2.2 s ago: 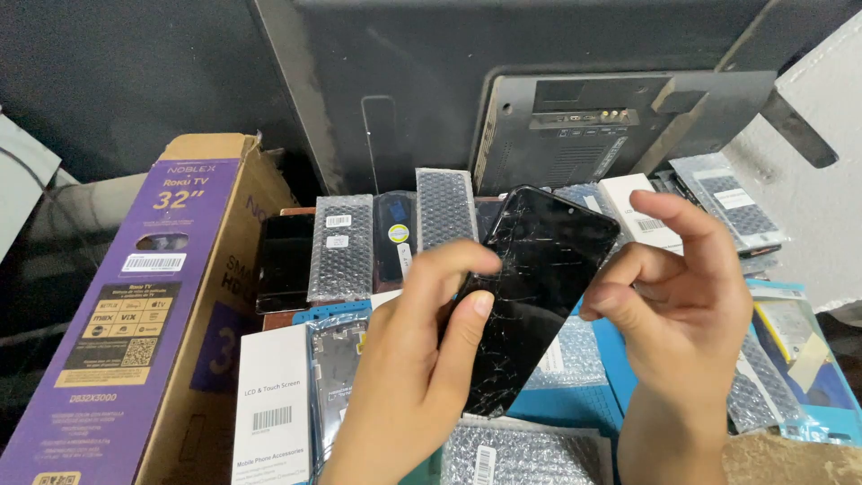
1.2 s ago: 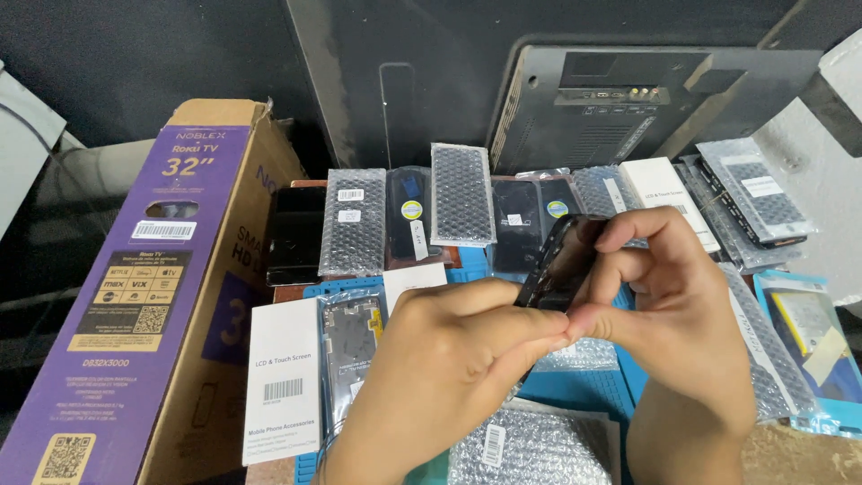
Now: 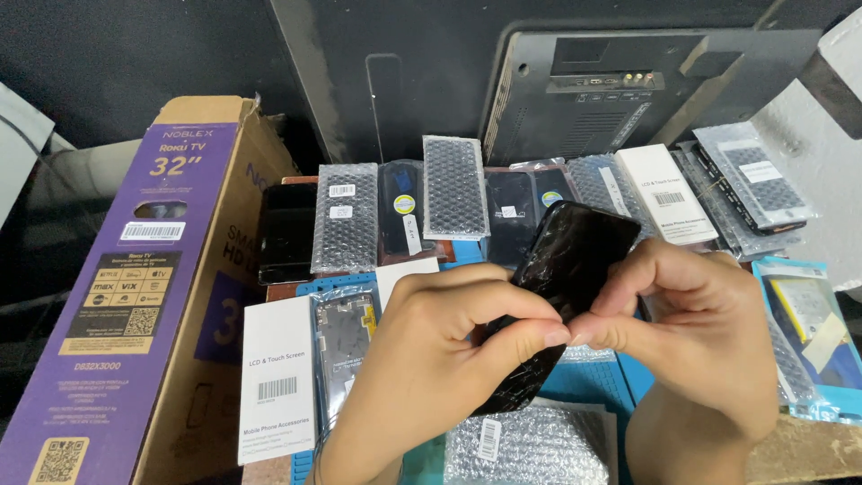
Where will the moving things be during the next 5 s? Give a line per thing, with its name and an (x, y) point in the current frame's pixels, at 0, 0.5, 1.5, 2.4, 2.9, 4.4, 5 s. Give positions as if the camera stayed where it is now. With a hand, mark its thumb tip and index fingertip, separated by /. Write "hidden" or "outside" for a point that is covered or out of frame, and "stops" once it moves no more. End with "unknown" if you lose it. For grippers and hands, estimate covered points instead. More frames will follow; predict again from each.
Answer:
shattered black phone screen: (552, 296) (559, 284) (572, 277) (570, 291) (556, 291) (521, 265) (415, 223)
left hand: (558, 321)/(558, 331) (554, 333)/(561, 339) (563, 317)/(567, 331) (574, 338)/(571, 350) (544, 332)/(549, 357) (516, 273)/(478, 201) (413, 235)/(350, 225)
right hand: (567, 328)/(604, 323) (566, 341)/(596, 332) (581, 352)/(606, 333) (578, 340)/(598, 336) (574, 355)/(600, 344) (540, 265)/(542, 253) (520, 342)/(516, 250)

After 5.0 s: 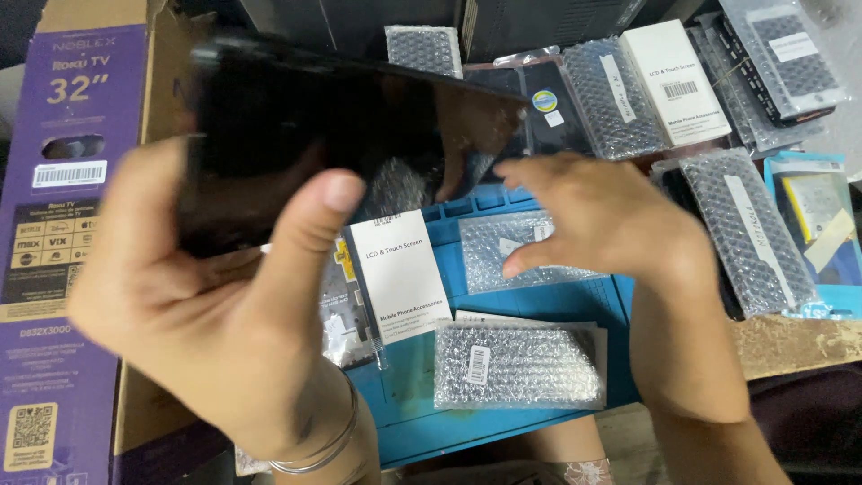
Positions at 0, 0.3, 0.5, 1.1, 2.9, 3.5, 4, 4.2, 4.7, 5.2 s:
shattered black phone screen: (353, 145) (297, 157) (355, 172) (287, 247) (692, 125) (750, 159) hidden hidden hidden hidden
bubble wrap bag with white label and tape strip: (519, 252) (525, 260) (533, 255) (548, 188) (679, 154) (790, 163) (704, 212) (683, 224) (677, 209) (691, 226)
black phone screen assembly with orange flex cable: hidden hidden hidden hidden hidden (156, 86) (351, 298) (396, 291) (383, 292) (399, 264)
left hand: (351, 163)/(257, 156) (278, 182)/(126, 121) (325, 191)/(228, 125) (202, 296)/(48, 246) (259, 121)/(227, 85) (136, 142)/(140, 121) (379, 304)/(427, 354) (453, 324)/(442, 389) (427, 325)/(448, 353) (436, 319)/(461, 335)
right hand: (507, 273)/(502, 168) (525, 307)/(497, 225) (532, 293)/(526, 223) (531, 208)/(637, 46) (610, 184)/(693, 102) (625, 206)/(726, 97) unknown

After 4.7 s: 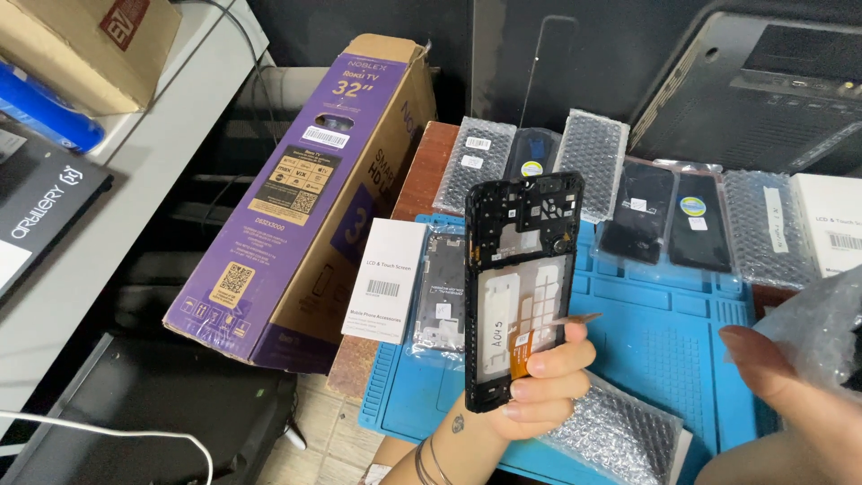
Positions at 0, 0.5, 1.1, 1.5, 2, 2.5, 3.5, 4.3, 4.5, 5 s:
bubble wrap bag with white label and tape strip: (815, 330) (834, 329) outside (794, 250) (745, 220) (743, 228) (670, 292) (671, 286) (671, 281) (668, 275)
black phone screen assembly with orange flex cable: (519, 290) (532, 279) (505, 283) (427, 184) (407, 166) (423, 163) (430, 150) (428, 165) stops
left hand: (553, 320)/(575, 333) (557, 324)/(584, 332) (506, 323)/(538, 311) (405, 197)/(406, 195) (397, 174)/(391, 173) (407, 179)/(396, 172) (425, 174)/(402, 148) (429, 161)/(414, 149) (419, 166)/(420, 136) (416, 171)/(412, 128)
right hand: (738, 364)/(736, 331) (765, 317)/(803, 293) outside/(844, 161) outside/(829, 141) (817, 171)/(836, 147) outside/(844, 136) (661, 250)/(643, 241) (671, 247)/(663, 228) (675, 248)/(667, 225) (677, 244)/(671, 221)

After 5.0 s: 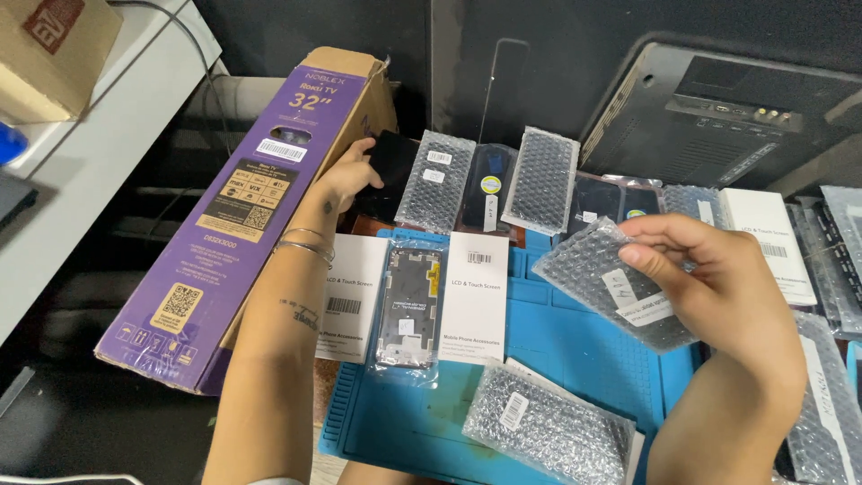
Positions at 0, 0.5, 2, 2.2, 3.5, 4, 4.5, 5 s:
bubble wrap bag with white label and tape strip: (622, 286) (617, 283) (384, 172) stops
bubble wrap bag with barcode sticker: (550, 426) (550, 426) (550, 426) (550, 426) (550, 426) (550, 426) (557, 416) (553, 448)
left hand: (377, 184)/(373, 140) (375, 185)/(372, 144) (365, 195)/(352, 191) (359, 196)/(354, 191) unknown
right hand: (630, 257)/(623, 234) (625, 255)/(618, 233) (633, 223)/(652, 202) (630, 224)/(648, 204) outside (605, 442)/(628, 330) (569, 467)/(596, 389) outside/(594, 447)

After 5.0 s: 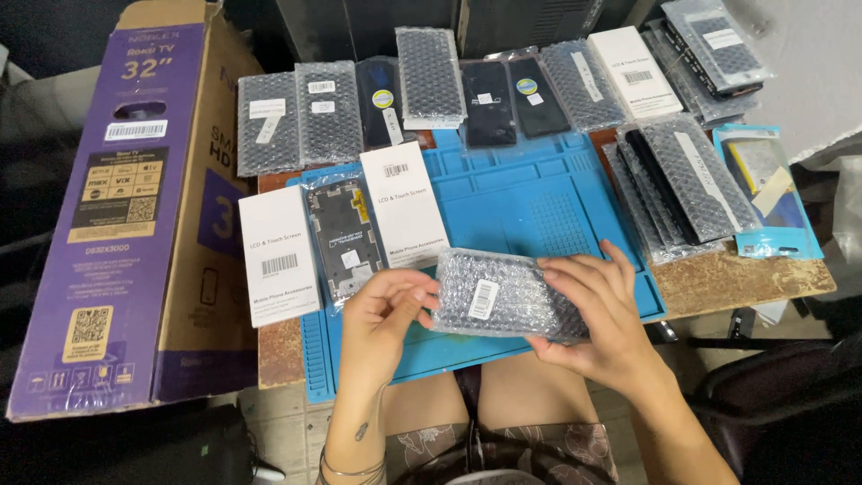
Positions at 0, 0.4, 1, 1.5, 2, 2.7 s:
bubble wrap bag with barcode sticker: (512, 296) (515, 308) (489, 327) (518, 362) (522, 352) (491, 320)
left hand: (420, 288)/(426, 279) (450, 321)/(450, 318) (478, 254)/(481, 255) (504, 278)/(520, 287) (491, 282)/(468, 283) (486, 272)/(418, 263)
right hand: (522, 334)/(540, 272) (535, 345)/(588, 266) (513, 410)/(509, 411) (531, 462)/(527, 468) (561, 432)/(551, 445) (498, 427)/(481, 422)

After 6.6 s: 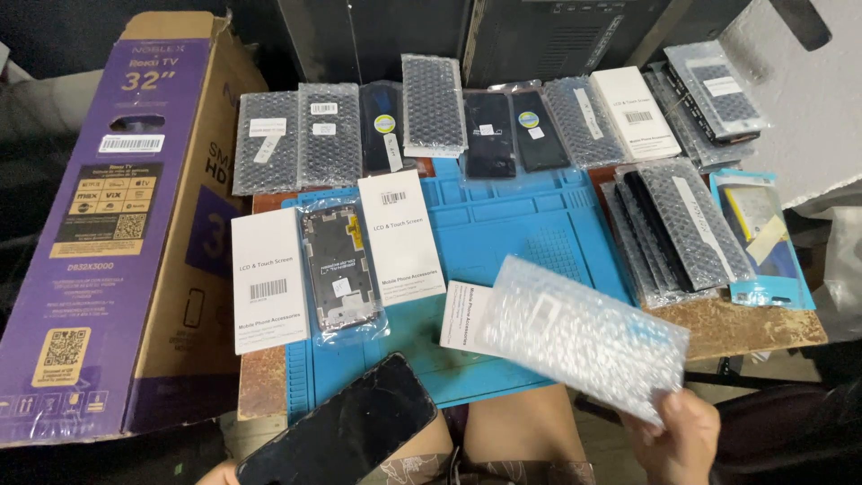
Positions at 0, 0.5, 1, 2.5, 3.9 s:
bubble wrap bag with barcode sticker: (582, 337) (518, 313) stops
black phone screen with thin cracks: hidden hidden (458, 427) (469, 413) (466, 406)
right hand: (661, 401)/(657, 434) (594, 360)/(614, 400) (548, 415)/(534, 379) outside/(516, 465) outside/(511, 456)

